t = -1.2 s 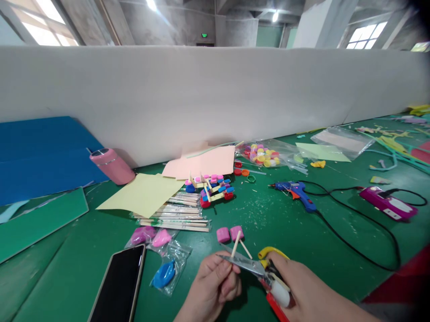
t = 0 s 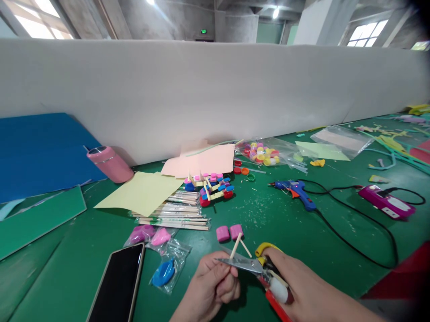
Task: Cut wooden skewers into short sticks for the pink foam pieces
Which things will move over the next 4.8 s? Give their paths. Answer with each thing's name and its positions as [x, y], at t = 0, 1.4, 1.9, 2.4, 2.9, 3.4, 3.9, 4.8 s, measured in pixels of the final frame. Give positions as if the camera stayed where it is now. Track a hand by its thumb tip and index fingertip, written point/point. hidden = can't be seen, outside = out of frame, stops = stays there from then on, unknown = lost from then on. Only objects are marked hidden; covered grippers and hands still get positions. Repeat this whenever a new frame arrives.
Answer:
scissors with red and yellow handles: [267, 278] [268, 275] [264, 267] [267, 274] [262, 269] [261, 269] [264, 276] [263, 272]
left hand: [229, 261]/[236, 277] [228, 260]/[235, 275] [227, 252]/[233, 259] [226, 255]/[232, 267] [225, 253]/[231, 262] [224, 253]/[232, 264] [226, 258]/[230, 273] [226, 253]/[233, 263]
right hand: [275, 292]/[269, 279] [273, 286]/[266, 271] [268, 278]/[263, 264] [271, 289]/[265, 275] [266, 288]/[258, 260] [266, 284]/[259, 266] [268, 293]/[263, 273] [266, 283]/[264, 270]

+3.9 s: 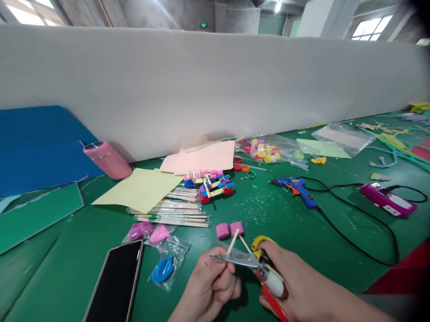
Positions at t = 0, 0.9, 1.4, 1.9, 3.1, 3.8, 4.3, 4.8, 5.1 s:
scissors with red and yellow handles: [264, 273] [264, 269] [264, 271] [263, 268] [277, 242] [282, 218] stops
wooden skewer stick: [230, 249] [230, 244] [230, 246] [229, 246] [215, 237] [245, 252] [242, 254] stops
left hand: [226, 255]/[230, 270] [226, 250]/[233, 260] [226, 251]/[235, 266] [225, 250]/[232, 267] [214, 242]/[221, 261] [244, 258]/[250, 266] [234, 262]/[241, 266] [234, 267]/[243, 266] [234, 267]/[242, 267]
right hand: [269, 290]/[264, 270] [266, 281]/[264, 268] [265, 287]/[263, 268] [262, 289]/[261, 265] [272, 256]/[271, 233] [253, 256]/[242, 243] [246, 256]/[245, 262] [246, 257]/[245, 266] [247, 256]/[246, 265]

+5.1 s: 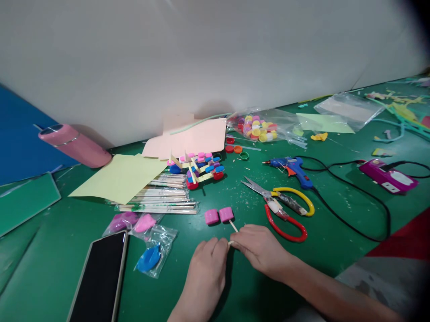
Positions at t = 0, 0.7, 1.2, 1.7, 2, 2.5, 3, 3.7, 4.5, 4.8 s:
left hand: [222, 252]/[230, 251] [221, 252]/[230, 251] [221, 252]/[230, 252] [221, 251]/[230, 252] [222, 250]/[229, 252] [227, 251]/[233, 257] [225, 250]/[233, 254] [224, 247]/[226, 255] [226, 247]/[230, 253] [225, 245]/[228, 263]
right hand: [234, 243]/[234, 250] [233, 243]/[234, 250] [233, 244]/[233, 250] [233, 243]/[233, 250] [234, 243]/[234, 250] [240, 240]/[236, 250] [243, 236]/[241, 252] [232, 242]/[235, 249] [232, 242]/[234, 250] [234, 246]/[231, 259]

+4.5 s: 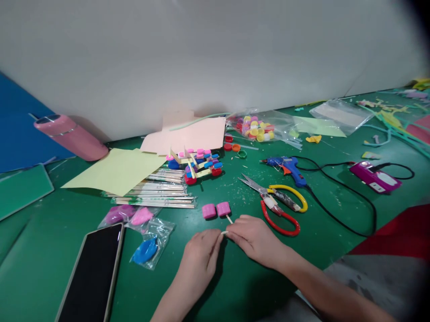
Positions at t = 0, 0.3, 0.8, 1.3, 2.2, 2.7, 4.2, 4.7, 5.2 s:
scissors with red and yellow handles: [269, 199] [269, 199] [269, 199] [269, 199] [271, 204] [252, 241] [253, 247] stops
wooden skewer stick: [224, 233] [224, 236] [216, 230] [215, 229] [207, 226] [206, 227] [211, 232] [211, 232] [215, 234]
short wooden stick piece: hidden hidden [231, 227] [214, 223] stops
left hand: [222, 239]/[225, 246] [221, 236]/[224, 254] [218, 232]/[226, 238] [219, 230]/[227, 238] [210, 227]/[217, 230] [208, 231]/[214, 244] [212, 237]/[218, 250] [212, 237]/[218, 250] [215, 240]/[225, 245]
right hand: [228, 234]/[230, 243] [230, 237]/[227, 250] [230, 219]/[225, 230] [244, 219]/[233, 212] [280, 221]/[274, 199] [255, 271]/[250, 221] [257, 280]/[250, 227] [257, 281]/[250, 228] [254, 268]/[253, 240]

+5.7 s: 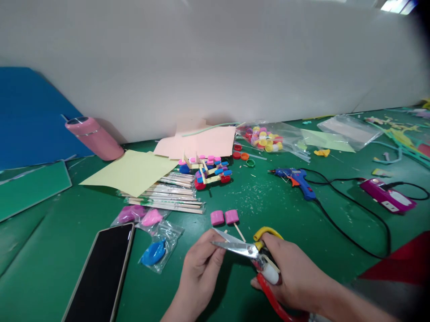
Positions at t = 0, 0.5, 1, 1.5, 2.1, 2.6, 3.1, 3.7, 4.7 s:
scissors with red and yellow handles: [263, 263] [266, 249] [266, 257] [269, 262] [273, 251] [272, 262] [271, 261] stops
left hand: [225, 248]/[235, 258] [226, 243]/[234, 249] [225, 243]/[233, 252] [225, 250]/[233, 259] [224, 246]/[233, 255] [225, 248]/[233, 259] [228, 248]/[235, 261] [225, 244]/[231, 253] [226, 247]/[231, 263]
right hand: [258, 280]/[265, 259] [258, 262]/[264, 250] [262, 276]/[264, 251] [264, 288]/[272, 262] [263, 271]/[272, 258] [269, 286]/[274, 261] [263, 280]/[275, 263] [264, 279]/[268, 255] [261, 279]/[271, 261]

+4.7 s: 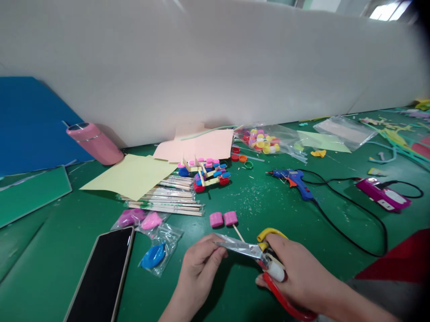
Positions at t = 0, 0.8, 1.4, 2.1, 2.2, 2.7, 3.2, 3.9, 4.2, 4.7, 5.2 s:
scissors with red and yellow handles: [267, 262] [272, 248] [255, 225] [244, 226] [243, 225] [257, 245] [260, 255] [258, 259] [257, 262] [257, 267] [254, 265]
wooden skewer stick: [223, 244] [220, 242] [226, 247] [220, 249] [217, 247] [199, 237] [205, 242] [205, 246] [205, 248] [204, 255] [203, 255]
short wooden stick piece: hidden [223, 233] [234, 242] [228, 246] [225, 242] [209, 231] [214, 236] stops
left hand: [225, 248]/[230, 263] [221, 247]/[230, 245] [229, 248]/[236, 254] [233, 249]/[235, 259] [227, 245]/[230, 258] [208, 231]/[217, 238] [213, 240]/[221, 245] [215, 241]/[221, 249] [215, 241]/[222, 246] [213, 245]/[221, 250] [212, 243]/[221, 240]
right hand: [260, 280]/[270, 261] [262, 262]/[269, 252] [234, 234]/[243, 228] [224, 247]/[234, 230] [224, 244]/[235, 229] [250, 264]/[256, 247] [255, 273]/[259, 249] [255, 279]/[259, 257] [254, 282]/[259, 263] [252, 288]/[257, 268] [247, 282]/[252, 269]

